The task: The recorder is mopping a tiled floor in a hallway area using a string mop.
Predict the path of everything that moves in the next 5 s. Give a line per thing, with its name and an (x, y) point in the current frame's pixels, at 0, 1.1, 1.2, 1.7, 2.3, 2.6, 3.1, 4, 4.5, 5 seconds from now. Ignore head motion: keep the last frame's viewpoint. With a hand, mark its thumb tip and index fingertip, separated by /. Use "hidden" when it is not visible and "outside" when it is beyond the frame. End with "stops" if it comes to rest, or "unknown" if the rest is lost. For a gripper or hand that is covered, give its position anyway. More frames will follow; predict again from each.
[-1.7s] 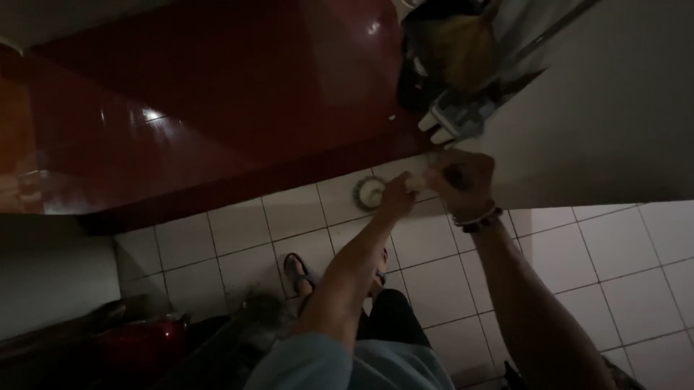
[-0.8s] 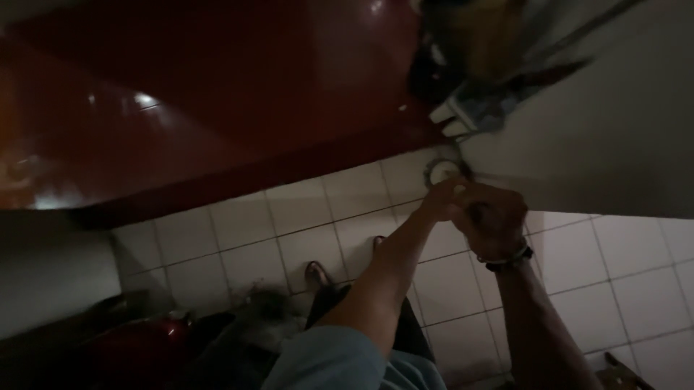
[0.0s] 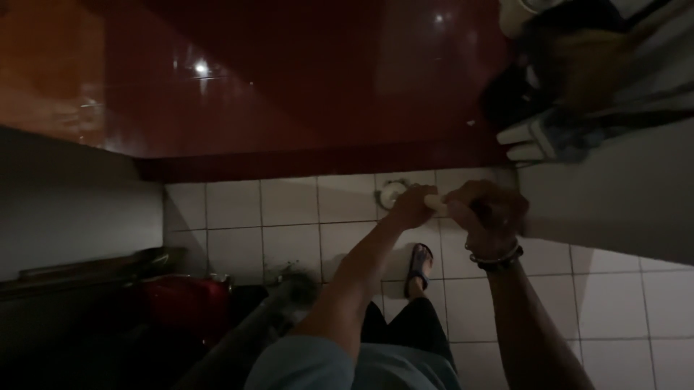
string mop with round white head: (393, 195) (269, 195) (262, 194) (230, 199) (302, 212) (365, 216) (443, 217) (563, 231) (531, 231) (433, 235)
left hand: (435, 208)/(434, 201) (318, 200)/(316, 201) (311, 199)/(313, 194) (279, 210)/(274, 207) (339, 208)/(335, 210) (397, 212)/(395, 212) (476, 217)/(472, 216) (579, 239)/(575, 242) (553, 240)/(555, 236) (473, 233)/(469, 230)
right hand: (455, 203)/(452, 200) (291, 202)/(294, 206) (278, 203)/(278, 203) (255, 212)/(253, 209) (348, 209)/(348, 210) (443, 212)/(443, 216) (568, 218)/(561, 225) (690, 252)/(688, 257) (616, 247)/(615, 253) (529, 250)/(528, 256)

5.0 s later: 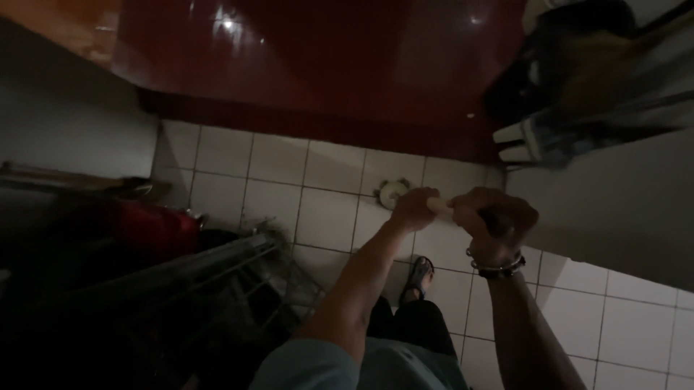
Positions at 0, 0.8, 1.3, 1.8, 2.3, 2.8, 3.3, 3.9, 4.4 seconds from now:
string mop with round white head: (393, 194) (307, 190) (275, 187) (308, 195) (402, 214) (468, 227) (519, 239) (529, 246) (458, 244)
left hand: (438, 209)/(436, 206) (354, 199)/(351, 194) (319, 203)/(306, 205) (361, 206)/(352, 210) (438, 220)/(434, 213) (502, 233)/(498, 229) (545, 248)/(541, 240) (542, 255)/(541, 236) (488, 248)/(487, 230)
right hand: (461, 203)/(461, 211) (342, 198)/(340, 200) (304, 210)/(302, 210) (385, 229)/(384, 229) (511, 245)/(508, 245) (612, 263)/(613, 260) (675, 285)/(691, 285) (634, 291)/(635, 293) (546, 288)/(540, 285)

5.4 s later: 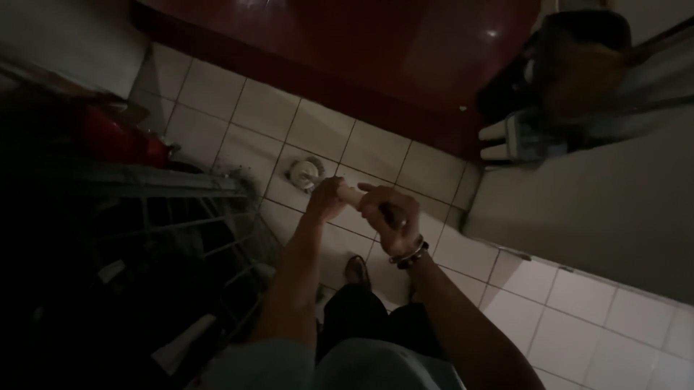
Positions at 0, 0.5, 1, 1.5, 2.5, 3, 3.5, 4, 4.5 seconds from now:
string mop with round white head: (306, 174) (305, 183) (387, 190) (432, 176) (380, 292) (358, 365) outside outside (408, 353)
left hand: (350, 194)/(341, 190) (359, 194)/(350, 199) (435, 199)/(431, 189) (472, 179)/(475, 171) (421, 249)/(412, 255) (390, 305)/(385, 311) (374, 343)/(370, 343) (390, 312)/(385, 309) (422, 270)/(417, 275)
right hand: (371, 205)/(373, 202) (380, 228)/(379, 228) (515, 229)/(518, 226) (561, 224)/(558, 224) (474, 350)/(471, 342) outside outside (454, 382)/(454, 381) (500, 344)/(505, 342)

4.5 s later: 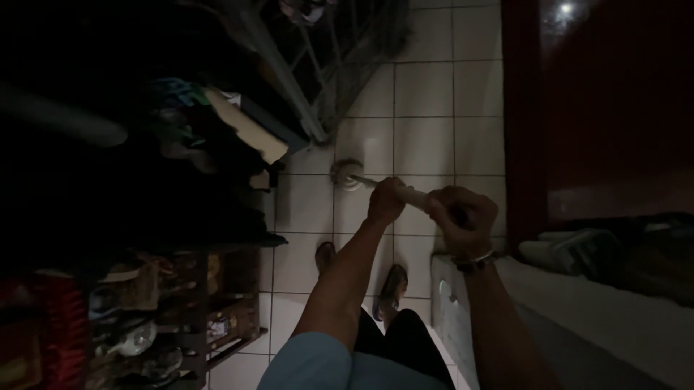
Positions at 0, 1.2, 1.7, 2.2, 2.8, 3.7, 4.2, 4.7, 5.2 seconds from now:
string mop with round white head: (349, 175) (470, 175) (496, 179) (407, 181) (329, 188) (268, 202) (276, 221) (368, 235) (432, 238)
left hand: (411, 188)/(402, 189) (506, 220)/(507, 217) (509, 235)/(517, 217) (439, 232)/(445, 216) (370, 223)/(370, 217) (305, 237)/(296, 230) (319, 241)/(315, 239) (407, 251)/(398, 251) (456, 276)/(451, 267)
right hand: (430, 199)/(433, 203) (536, 225)/(544, 224) (517, 227)/(522, 223) (436, 233)/(435, 227) (351, 234)/(350, 239) (263, 255)/(267, 259) (311, 283)/(311, 284) (409, 318)/(415, 321) (451, 326)/(456, 328)

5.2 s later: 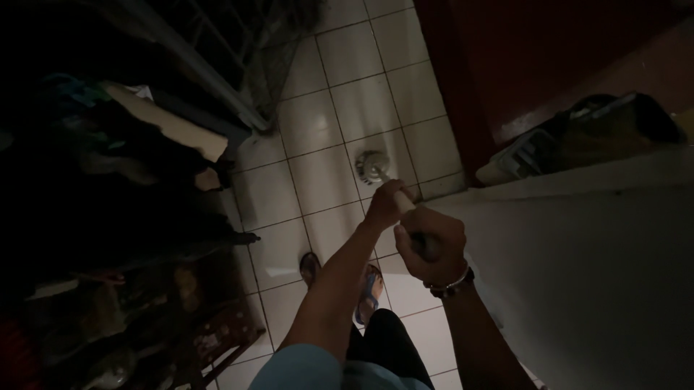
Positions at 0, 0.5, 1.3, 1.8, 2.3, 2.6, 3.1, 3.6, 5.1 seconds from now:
string mop with round white head: (374, 168) (420, 158) (370, 161) (306, 176) (247, 207) (215, 224) (203, 230) (261, 231) (391, 219)
left hand: (415, 206)/(408, 199) (441, 193)/(437, 193) (401, 198)/(401, 193) (344, 221)/(343, 210) (298, 237)/(296, 227) (272, 251)/(267, 240) (257, 254)/(256, 248) (315, 243)/(312, 235) (395, 229)/(397, 234)
right hand: (399, 226)/(403, 227) (408, 221)/(413, 224) (364, 240)/(367, 236) (288, 269)/(292, 276) (240, 295)/(246, 305) (216, 305)/(219, 312) (217, 321)/(222, 327) (291, 297)/(294, 303) (359, 314)/(362, 316)

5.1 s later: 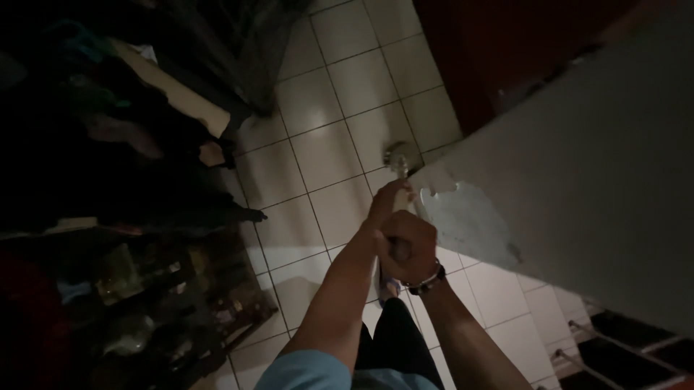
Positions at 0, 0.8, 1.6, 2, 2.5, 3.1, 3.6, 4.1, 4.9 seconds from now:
string mop with round white head: (400, 158) (301, 220) (224, 261) (228, 256) (277, 256) (336, 234) (384, 221) (399, 222) (298, 253)
left hand: (402, 180)/(405, 187) (333, 228)/(331, 226) (278, 253)/(276, 252) (279, 251)/(274, 243) (328, 239)/(323, 235) (390, 227)/(382, 229) (433, 226)/(424, 225) (438, 242)/(429, 236) (360, 260)/(353, 253)
right hand: (379, 233)/(382, 234) (297, 277)/(303, 281) (237, 312)/(247, 316) (239, 287)/(251, 293) (308, 286)/(320, 289) (390, 277)/(401, 285) (440, 275)/(449, 282) (424, 291)/(435, 297) (320, 327)/(332, 335)

